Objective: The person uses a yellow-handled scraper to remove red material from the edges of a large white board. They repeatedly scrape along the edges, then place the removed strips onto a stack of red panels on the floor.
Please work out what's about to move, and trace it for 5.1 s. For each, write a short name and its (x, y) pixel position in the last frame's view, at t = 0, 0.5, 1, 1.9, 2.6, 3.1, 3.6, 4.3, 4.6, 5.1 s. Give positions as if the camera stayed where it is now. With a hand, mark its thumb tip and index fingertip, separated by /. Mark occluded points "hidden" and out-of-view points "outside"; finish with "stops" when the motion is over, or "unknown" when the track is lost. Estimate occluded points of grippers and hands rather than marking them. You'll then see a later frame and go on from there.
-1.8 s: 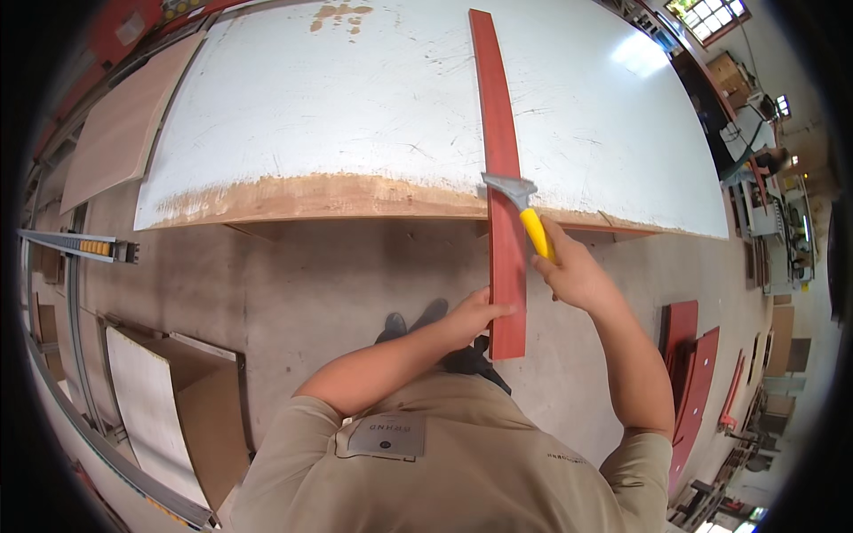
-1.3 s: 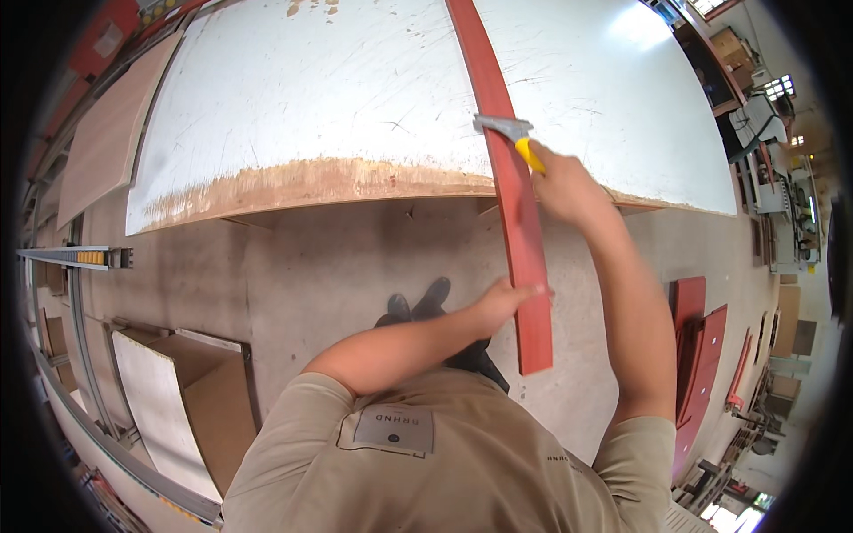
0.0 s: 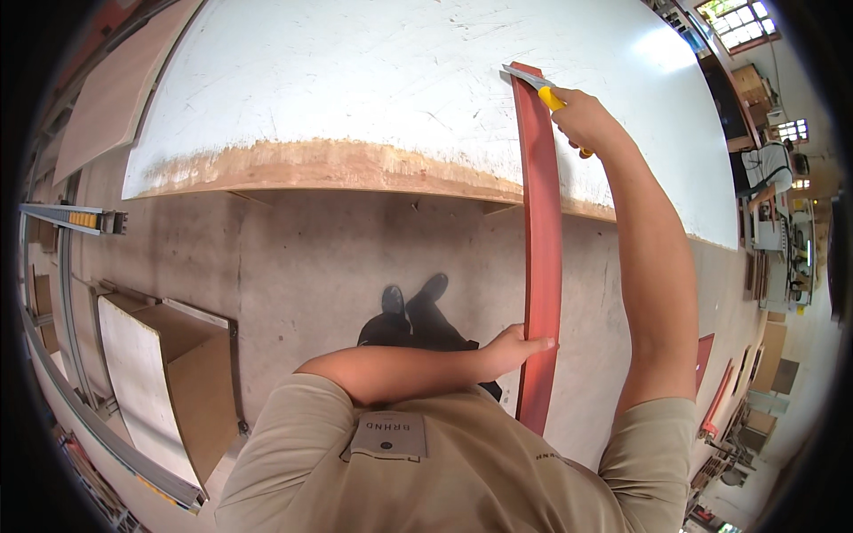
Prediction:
yellow-handled scraper: (544, 89) (673, 111) (650, 363) (631, 420) (619, 450) (643, 445) (663, 440) (666, 431) (668, 427) (675, 418)
short red wooden strip: (542, 253) (537, 246) (695, 272) (660, 393) (638, 432) (659, 421) (673, 429) (672, 422) (675, 420) (680, 425)
left hand: (553, 341)/(556, 339) (546, 360)/(547, 363) (610, 412)/(621, 400) (663, 362)/(658, 363) (648, 347)/(642, 344) (659, 380)/(654, 378) (683, 368)/(679, 368) (674, 408)/(671, 408) (665, 412)/(662, 412) (689, 403)/(680, 401)
right hand: (569, 116)/(557, 101) (649, 143)/(660, 130) (636, 389)/(625, 360) (623, 424)/(624, 425) (612, 455)/(614, 457) (637, 450)/(639, 451) (659, 446)/(661, 446) (662, 440)/(665, 437) (666, 435)/(668, 433) (676, 422)/(678, 420)

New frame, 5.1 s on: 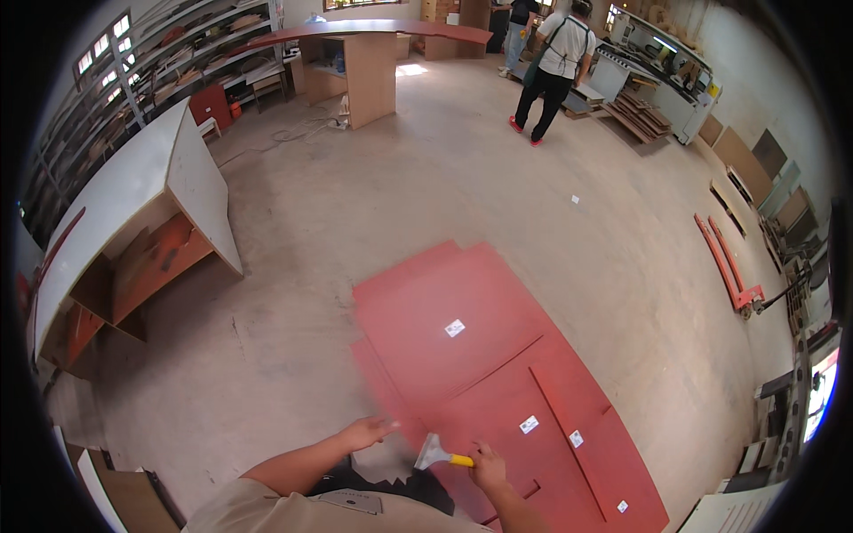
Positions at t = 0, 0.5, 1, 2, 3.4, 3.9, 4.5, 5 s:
yellow-handled scraper: (449, 458) (297, 410) (220, 335) (79, 243) (54, 286) (48, 305) (75, 223) (67, 258)
long red wooden strip: hidden (52, 248) (52, 248) (52, 248) (52, 248) (52, 248) (44, 261) (45, 270)
left hand: (395, 425)/(387, 429) (265, 395)/(268, 394) (189, 361)/(191, 371) (125, 398)/(129, 399) (85, 377)/(88, 377) (51, 334)/(52, 334) (56, 321)/(54, 317) (52, 300)/(54, 300)
right hand: (472, 463)/(472, 456) (324, 405)/(319, 399) (238, 327)/(233, 321) (82, 259)/(84, 261) (59, 302)/(60, 300) (50, 313)/(51, 314) (77, 228)/(79, 221) (67, 263)/(67, 257)

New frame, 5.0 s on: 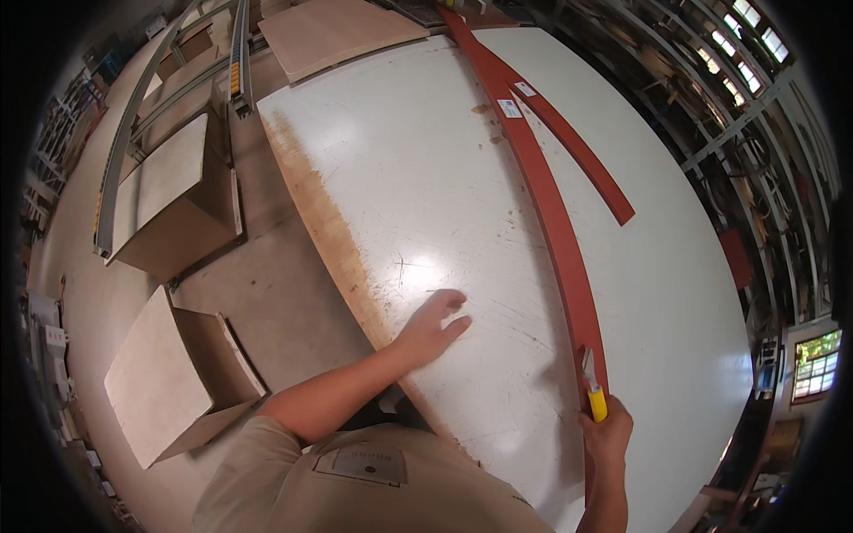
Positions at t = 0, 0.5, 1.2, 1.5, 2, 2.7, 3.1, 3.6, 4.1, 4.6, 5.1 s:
yellow-handled scraper: (593, 386) outside outside outside outside outside outside outside outside outside outside
long red wooden strip: (529, 153) (523, 331) outside outside (534, 527) outside outside outside (517, 527) (495, 528) (473, 529)
left hand: (466, 317)/(466, 299) (490, 378)/(513, 401) outside outside outside outside outside outside outside outside outside
right hand: (583, 415)/(598, 411) outside outside outside outside outside outside outside outside outside outside

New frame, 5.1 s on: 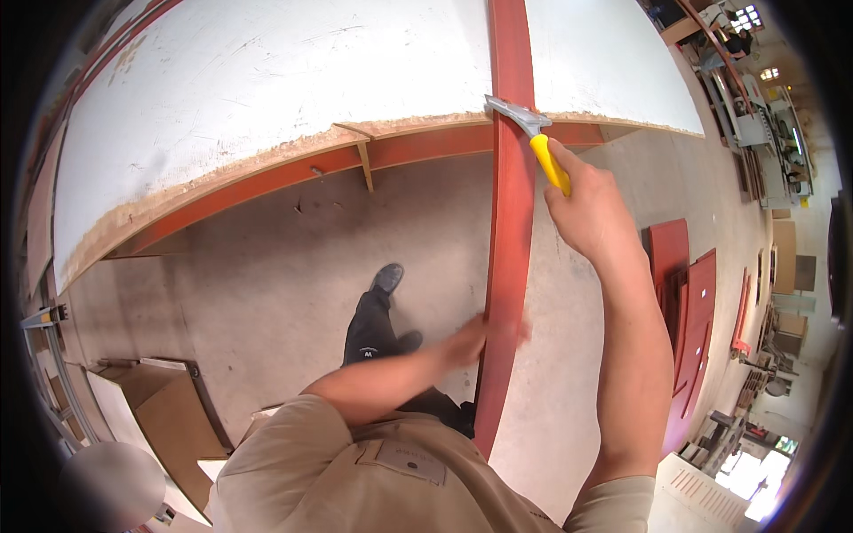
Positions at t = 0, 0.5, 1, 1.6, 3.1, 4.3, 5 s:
yellow-handled scraper: (536, 136) (528, 89) (525, 70) (513, 45) (525, 382) (626, 423) (686, 406)
long red wooden strip: (513, 207) (516, 220) (509, 219) (508, 235) (512, 155) (578, 304) (690, 389)
left hand: (512, 336)/(525, 326) (510, 378)/(525, 360) (513, 366)/(516, 366) (509, 364)/(522, 348) outside/(518, 5) (610, 350)/(602, 333) (693, 376)/(681, 375)
right hand: (559, 189)/(558, 144) (555, 130)/(551, 93) (556, 112)/(546, 76) (541, 85)/(535, 55) (503, 386)/(495, 396) (619, 414)/(612, 421) (686, 404)/(690, 408)

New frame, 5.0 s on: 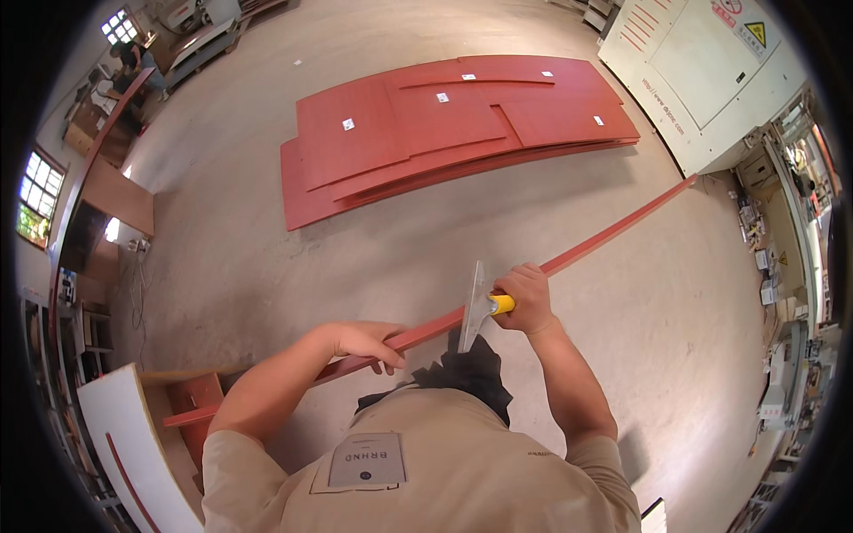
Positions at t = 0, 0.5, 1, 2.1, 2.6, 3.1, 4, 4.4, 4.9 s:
yellow-handled scraper: (490, 305) (614, 210) (583, 249) (559, 205) (557, 208) (551, 203) (515, 140) (468, 179) (300, 317)
long red wooden strip: (446, 321) (495, 133) (472, 108) (474, 92) (477, 85) (475, 90) (453, 83) (453, 83) hidden
left hand: (403, 367)/(418, 349) (470, 167)/(468, 137) (452, 129)/(452, 112) (472, 106)/(466, 84) (474, 98)/(466, 78) (473, 103)/(459, 84) (498, 94)/(496, 109) (421, 167)/(421, 182) (325, 422)/(326, 427)
right hand: (489, 299)/(499, 290) (597, 215)/(596, 220) (566, 254)/(565, 261) (546, 206)/(549, 214) (543, 207)/(547, 216) (538, 200)/(540, 211) (526, 143)/(531, 142) (486, 179)/(490, 172) (321, 318)/(320, 303)

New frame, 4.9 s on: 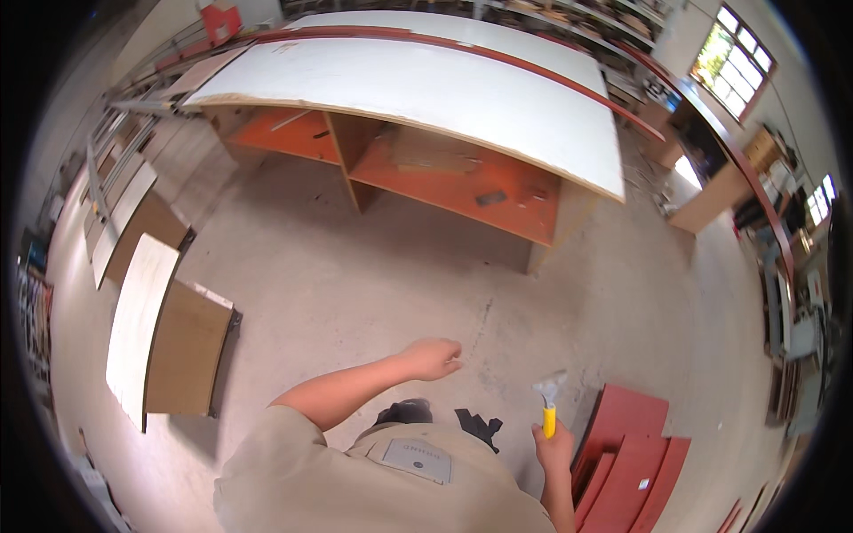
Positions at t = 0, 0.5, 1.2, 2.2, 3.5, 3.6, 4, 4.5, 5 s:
yellow-handled scraper: (549, 408) (339, 185) (290, 78) (299, 75) (294, 74) (293, 74) (328, 75) (328, 96) (361, 123)
long red wooden strip: hidden (319, 16) (306, 17) (328, 35) (361, 49) stops
long red wooden strip: (464, 47) (464, 47) (464, 47) (464, 47) (373, 32) (384, 31) (356, 45) (362, 47) (370, 43)
left hand: (459, 366)/(453, 357) (363, 179)/(372, 182) (306, 75)/(309, 78) (313, 74)/(316, 76) (310, 73)/(308, 77) (309, 73)/(307, 78) (343, 73)/(344, 75) (338, 96)/(342, 96) (364, 133)/(356, 132)
right hand: (536, 427)/(546, 431) (380, 206)/(375, 190) (393, 39)/(395, 30) (440, 86)/(445, 75) (467, 56)/(466, 49) (467, 55)/(464, 48) (436, 93)/(442, 94) (338, 134)/(342, 140) (322, 162)/(323, 167)

